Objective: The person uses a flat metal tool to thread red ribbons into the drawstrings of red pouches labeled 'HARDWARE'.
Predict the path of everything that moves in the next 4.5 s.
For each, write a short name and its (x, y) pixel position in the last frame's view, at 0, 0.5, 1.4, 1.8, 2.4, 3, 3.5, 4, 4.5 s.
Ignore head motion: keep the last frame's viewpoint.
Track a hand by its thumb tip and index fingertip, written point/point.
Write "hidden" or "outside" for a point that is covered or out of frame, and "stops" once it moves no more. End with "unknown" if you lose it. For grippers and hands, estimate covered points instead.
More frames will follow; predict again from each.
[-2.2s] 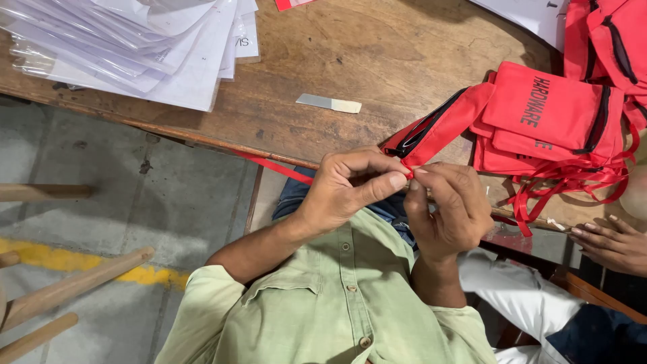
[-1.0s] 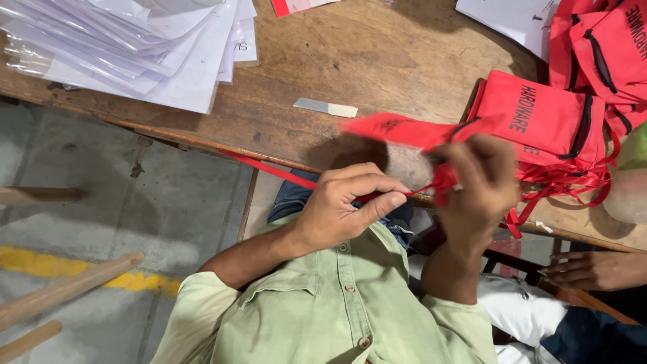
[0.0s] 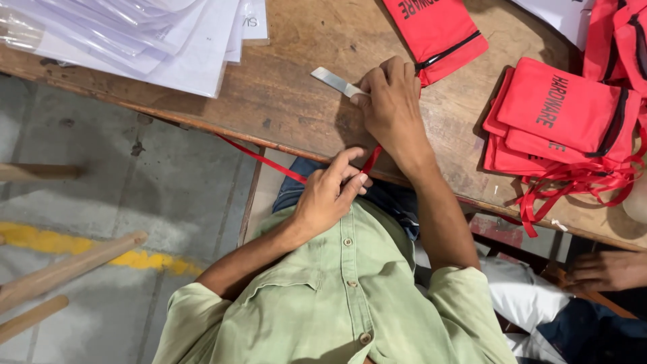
flat metal blade: (340, 85) (442, 145) (367, 179) (359, 190) (361, 195) (389, 167) (399, 168) (393, 156) (495, 155)
long red ribbon: (278, 167) (286, 163) (280, 161) (286, 158) (293, 161) (273, 160) (271, 155) (276, 155) (276, 159)
left hand: (363, 178)/(361, 151) (364, 172)/(359, 159) (361, 199)/(349, 135) (324, 143)/(383, 156) (323, 149)/(373, 147) (364, 181)/(364, 159) (357, 178)/(361, 156) (365, 166)/(364, 166) (362, 162)/(360, 163)
right hand: (353, 98)/(365, 87) (455, 171)/(460, 157) (384, 189)/(381, 181) (377, 198)/(375, 190) (364, 207)/(351, 196) (395, 182)/(390, 178) (403, 179)/(397, 178) (402, 174)/(394, 168) (486, 173)/(480, 178)

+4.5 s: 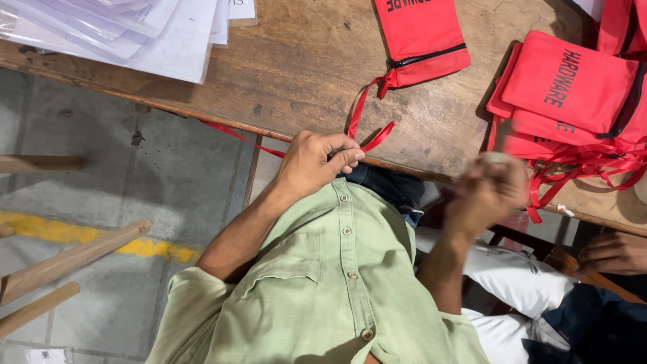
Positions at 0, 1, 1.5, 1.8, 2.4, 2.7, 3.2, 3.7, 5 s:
red HARDWARE zip pouch: (422, 36) outside (597, 58) (584, 55) stops
red HARDWARE zip pouch: outside outside outside outside outside (344, 18) (337, 20) (350, 10) (354, 23)
flat metal blade: (500, 142) (442, 110) stops
long red ribbon: (271, 152) (309, 98) (314, 101) (312, 97) (312, 100) (322, 108) (285, 150) (355, 123) (351, 120)
left hand: (360, 152)/(358, 153) (287, 113)/(293, 77) (290, 113)/(299, 78) (289, 111)/(295, 76) (295, 112)/(299, 78) (309, 124)/(314, 95) (363, 144)/(359, 109) (347, 96)/(355, 86) (366, 105)/(372, 84)
right hand: (492, 160)/(485, 166) (440, 16)/(445, 1) (608, 127)/(595, 107) outside outside (383, 91)/(376, 76) (382, 123)/(371, 122) (405, 84)/(392, 91) (396, 63)/(386, 69)

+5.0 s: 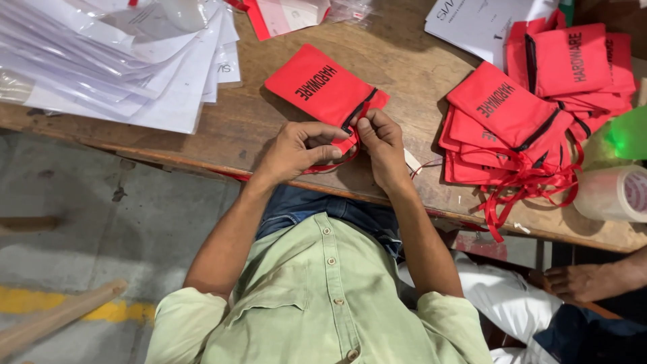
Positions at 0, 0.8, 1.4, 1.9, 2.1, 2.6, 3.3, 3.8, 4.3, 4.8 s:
long red ribbon: (329, 167) (326, 168) (323, 171) (322, 182) (322, 181) (325, 183) (327, 180) (326, 173) stops
left hand: (340, 153)/(344, 136) (336, 149)/(345, 134) stops
right hand: (362, 119)/(354, 124) (363, 119)/(354, 123) (360, 122)/(351, 126) (357, 155)/(354, 172) (357, 152)/(353, 166) (355, 148)/(351, 162) (344, 153)/(350, 139) (353, 157)/(365, 139) (354, 156)/(355, 152) (352, 157)/(352, 153)

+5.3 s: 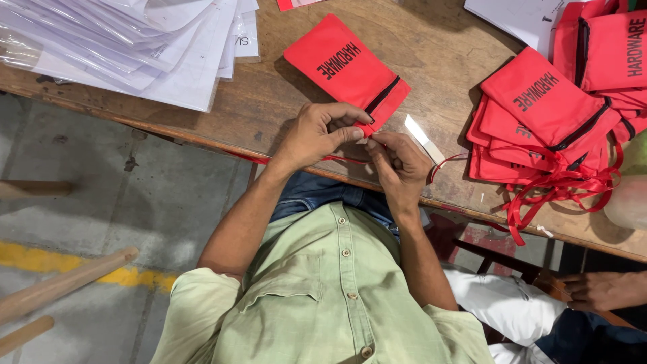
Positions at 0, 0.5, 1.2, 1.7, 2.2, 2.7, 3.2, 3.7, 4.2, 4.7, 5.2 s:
red HARDWARE zip pouch: (346, 71) (348, 74) (349, 72) (349, 71) (348, 67) (350, 62) (351, 53) (356, 49) (380, 61) (367, 107) (382, 104)
long red ribbon: (346, 159) (346, 159) (346, 161) (346, 160) (345, 160) (344, 157) (341, 157) (235, 152) (247, 157) (237, 165) (242, 165)
left hand: (362, 134)/(368, 119) (364, 133)/(361, 116) (356, 119)/(357, 112) (355, 125)/(362, 113) (350, 112)/(346, 113) (355, 121)/(354, 115) (366, 129)/(358, 116) (354, 121)/(360, 123) (367, 125)/(371, 107) (374, 154)/(376, 136) (373, 151)/(380, 134)
right hand: (372, 143)/(375, 135) (370, 142)/(389, 111) (366, 139)/(369, 124) (367, 137)/(370, 124) (359, 138)/(371, 114) (363, 122)/(359, 103) (378, 103)/(376, 104) (387, 102)/(386, 98) (375, 124)/(372, 116) (375, 141)/(392, 138) (392, 138)/(393, 134)

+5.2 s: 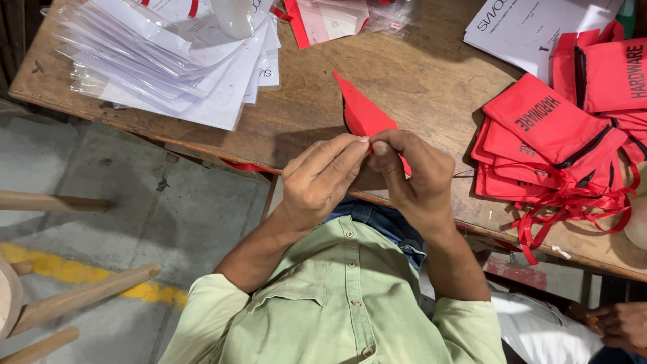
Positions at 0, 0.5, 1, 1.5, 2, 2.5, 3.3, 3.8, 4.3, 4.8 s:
red HARDWARE zip pouch: (366, 114) (370, 113) (377, 111) (374, 129) (385, 127) (384, 128) (385, 132) (407, 128) (383, 128) (386, 123)
long red ribbon: (251, 168) (269, 166) (276, 166) (276, 173) (273, 177) (276, 176) (275, 182) (267, 190) (266, 183) (267, 181)
left hand: (363, 155)/(365, 138) (368, 162)/(373, 147) (380, 163)/(376, 152) (361, 156)/(372, 153) (371, 165)/(377, 158) (370, 164)/(376, 158) (371, 178)/(375, 176) (373, 171)/(376, 154) (363, 178)/(377, 158) (373, 168)/(373, 156)
right hand: (377, 143)/(378, 139) (386, 141)/(380, 151) (392, 152)/(390, 140) (384, 151)/(388, 146) (381, 160)/(392, 157) (378, 169)/(393, 152) (411, 148)/(410, 150) (374, 166)/(380, 162) (386, 173)/(389, 173) (383, 166)/(380, 147)

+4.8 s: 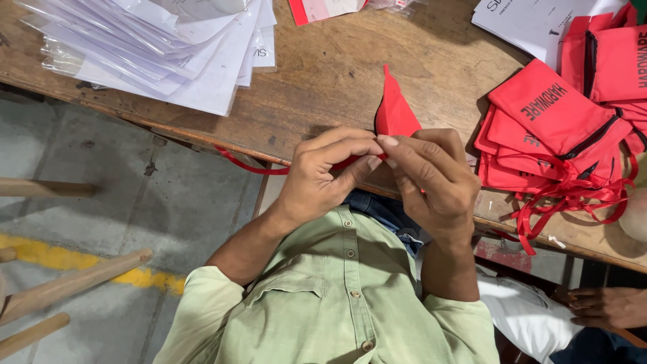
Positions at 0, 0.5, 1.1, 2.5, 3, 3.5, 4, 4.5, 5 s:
red HARDWARE zip pouch: (395, 111) (409, 122) (405, 120) (413, 125) (402, 132) (410, 147) (484, 67) (435, 66) (435, 66)
flat metal blade: (458, 174) (458, 174) (458, 174) (458, 174) (458, 174) (458, 174) (458, 174) (449, 151) (456, 149)
long red ribbon: (265, 171) (269, 165) (268, 165) (283, 169) (282, 170) (282, 171) (405, 162) (367, 146) (356, 160)
left hand: (379, 160)/(380, 146) (379, 162)/(376, 152) (381, 166)/(373, 155) (380, 163)/(386, 160) (382, 160)/(383, 154) (380, 159)/(383, 153) (378, 176)/(381, 163) (360, 160)/(360, 144) (362, 164)/(361, 148)
right hand: (388, 157)/(388, 138) (385, 159)/(403, 173) (386, 161)/(387, 149) (390, 159)/(399, 156) (416, 167)/(419, 165) (404, 184)/(409, 176) (473, 82)/(523, 99) (449, 159)/(464, 150) (454, 168)/(467, 163)

